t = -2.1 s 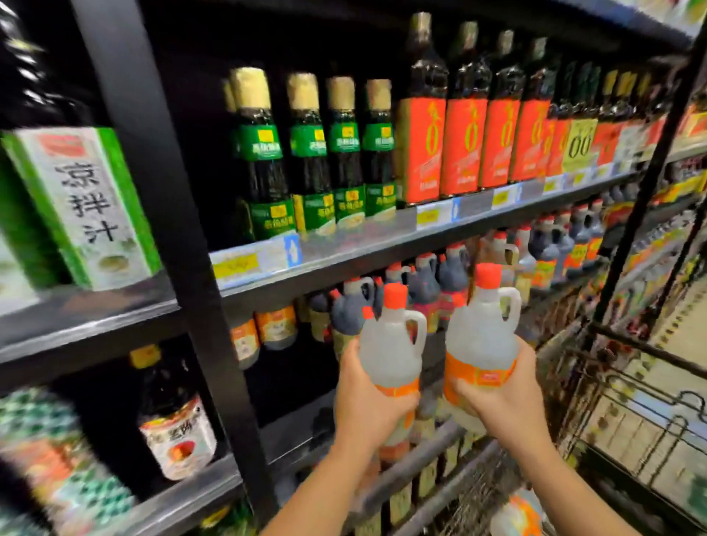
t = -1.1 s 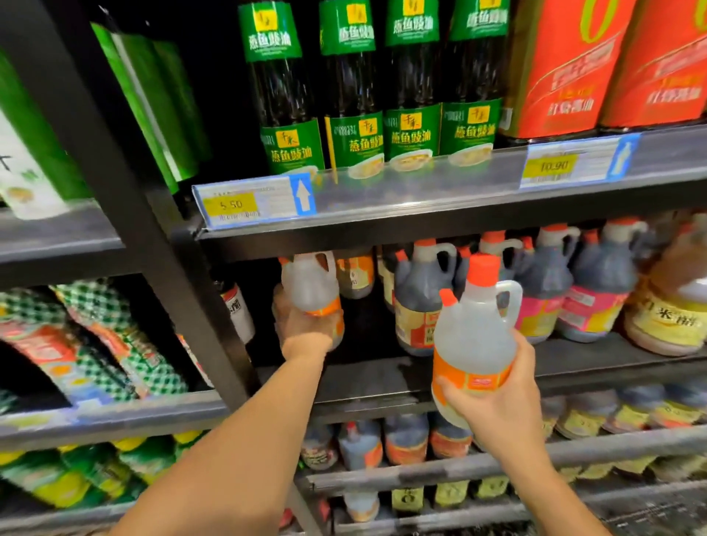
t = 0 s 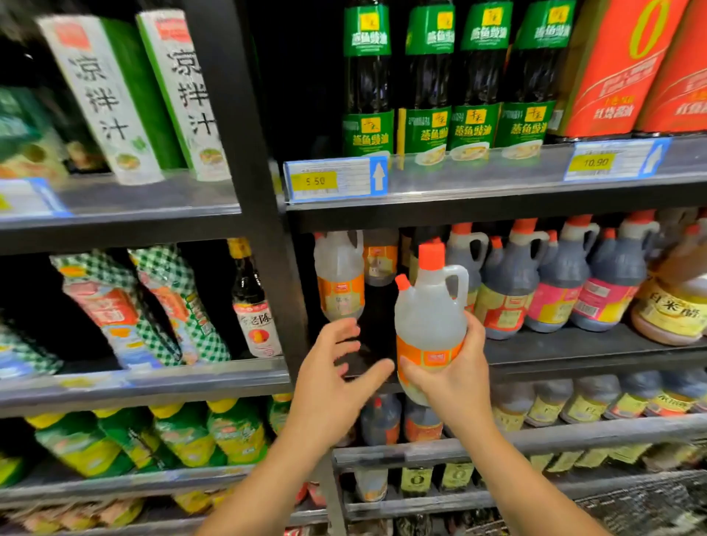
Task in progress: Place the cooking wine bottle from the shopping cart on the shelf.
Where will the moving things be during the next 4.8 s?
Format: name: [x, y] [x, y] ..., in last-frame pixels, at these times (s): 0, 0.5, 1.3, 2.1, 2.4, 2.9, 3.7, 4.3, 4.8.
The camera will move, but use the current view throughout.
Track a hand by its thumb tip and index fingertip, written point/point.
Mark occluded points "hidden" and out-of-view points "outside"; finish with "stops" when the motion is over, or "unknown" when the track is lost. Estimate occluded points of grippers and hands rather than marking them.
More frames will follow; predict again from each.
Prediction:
clear jug with orange label and red cap: [430, 326] [390, 299] [388, 270] stops
left hand: [392, 361]/[362, 319] [303, 345]/[278, 326] [312, 351]/[301, 329] [290, 363]/[275, 338] [369, 416]/[356, 390] [615, 519]/[601, 482] outside outside outside
right hand: [399, 357]/[449, 311] [359, 322]/[408, 305] [368, 295]/[411, 283] [382, 312]/[405, 313] [427, 365]/[448, 353] outside outside outside outside

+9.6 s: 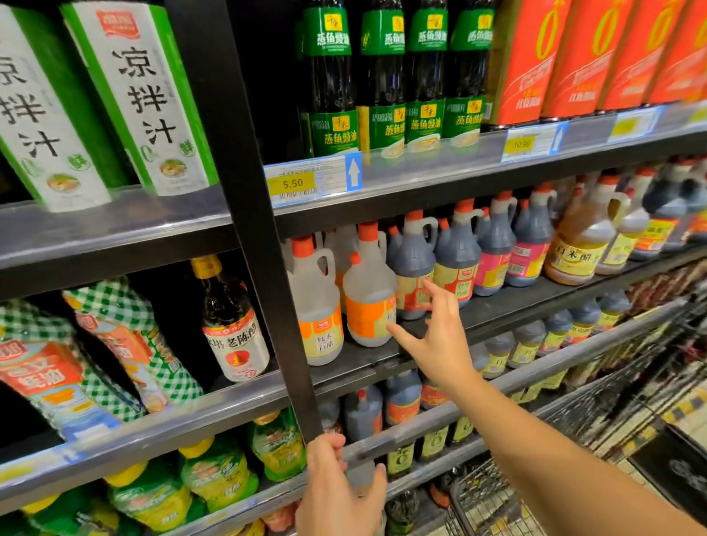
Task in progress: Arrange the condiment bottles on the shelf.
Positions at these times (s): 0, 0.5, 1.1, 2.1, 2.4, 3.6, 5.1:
black wire shopping cart: [608, 453] [608, 453] [677, 504] outside outside outside outside
left hand: [382, 464]/[346, 441] [500, 472]/[468, 435] [502, 504]/[470, 460] [588, 528]/[554, 470] [639, 516]/[602, 463] outside/[700, 421] outside/[686, 262]
right hand: [391, 324]/[423, 280] [547, 491]/[590, 469] outside outside outside outside outside

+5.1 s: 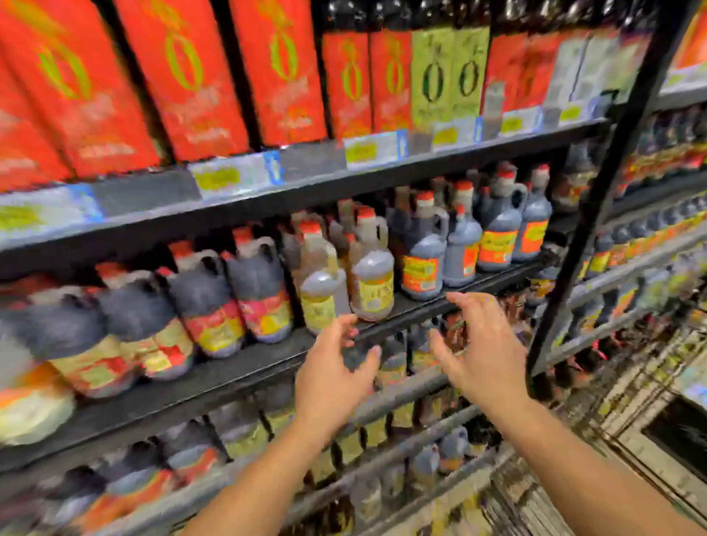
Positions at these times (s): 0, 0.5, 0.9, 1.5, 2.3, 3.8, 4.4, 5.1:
clear jug with orange label and red cap: [24, 387] [24, 387] [49, 372] [43, 379] [3, 391] outside stops
dark vinegar jug with cream and red label: [77, 340] [77, 340] [77, 340] [77, 340] [77, 340] [64, 352] [45, 366] [52, 350]
left hand: [380, 348]/[360, 319] [35, 409]/[5, 383] outside outside outside outside outside [86, 357]/[23, 358]
right hand: [434, 327]/[447, 300] [90, 364]/[107, 317] outside outside outside [12, 306]/[48, 299] [15, 329]/[40, 339] [91, 285]/[121, 282]

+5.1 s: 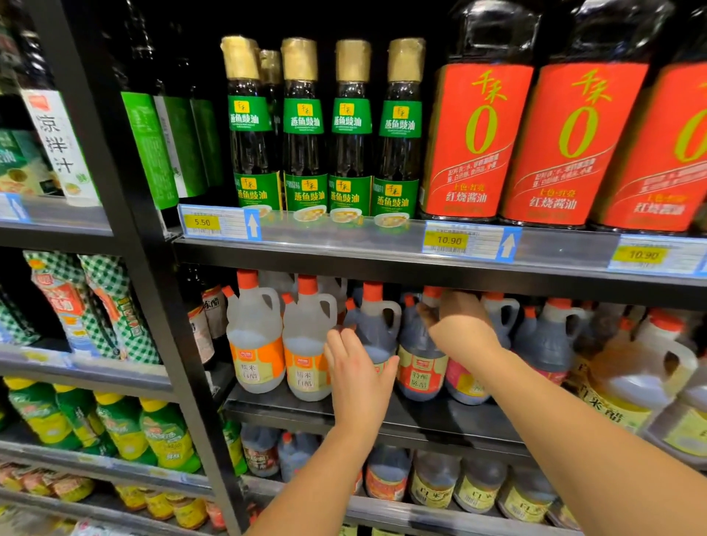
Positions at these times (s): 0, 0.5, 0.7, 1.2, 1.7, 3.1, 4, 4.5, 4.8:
dark vinegar jug with pink label: [477, 359] [477, 359] [477, 359] [477, 359] [482, 356] [495, 365] [494, 353] stops
dark vinegar jug with pink label: [544, 348] [544, 348] [544, 348] [544, 348] [544, 348] [544, 348] [549, 362] [544, 363] [552, 369]
left hand: [396, 357]/[359, 337] [390, 359]/[359, 341] [389, 360]/[359, 341] [389, 360]/[359, 341] [463, 366]/[419, 335] [452, 368]/[420, 349] [525, 381]/[490, 344] [516, 378]/[493, 360] [516, 377]/[489, 356]
right hand: [425, 300]/[437, 303] [440, 317]/[442, 326] [441, 316]/[440, 314] [437, 319]/[442, 306] [491, 302]/[500, 302] [511, 316]/[522, 336] [563, 325]/[566, 327] [553, 309]/[556, 314] [569, 329]/[568, 327]

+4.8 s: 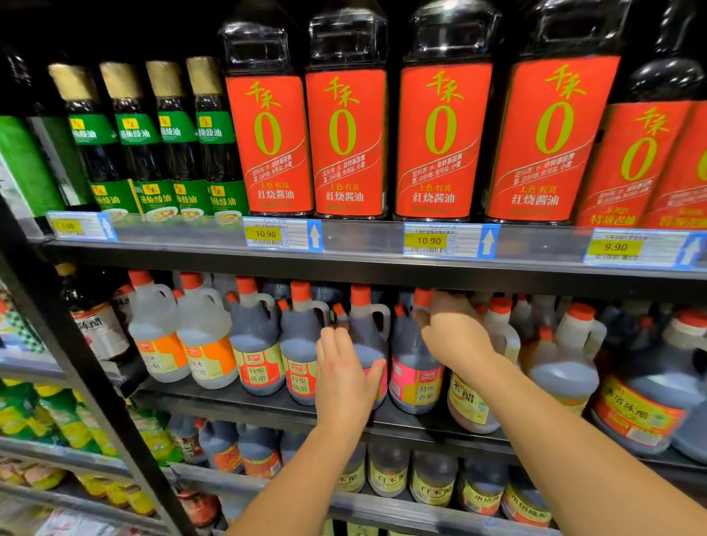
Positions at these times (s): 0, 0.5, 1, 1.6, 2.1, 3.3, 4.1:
amber rice vinegar jug with yellow label: [481, 374] [481, 374] [481, 374] [479, 370] [483, 370] [481, 369] [483, 359]
pale rice vinegar jug with yellow label: [563, 362] [563, 362] [563, 362] [563, 362] [563, 362] [556, 382] [560, 378]
left hand: [379, 361]/[351, 342] [379, 361]/[350, 339] [383, 364]/[346, 333] [450, 386]/[410, 342] [440, 379]/[411, 354] [438, 373]/[411, 354] [517, 391]/[478, 348]
right hand: [426, 314]/[432, 313] [425, 317]/[433, 303] [432, 321]/[444, 330] [479, 326]/[513, 337] [497, 336]/[517, 331] [495, 345]/[490, 302] [583, 350]/[609, 327]

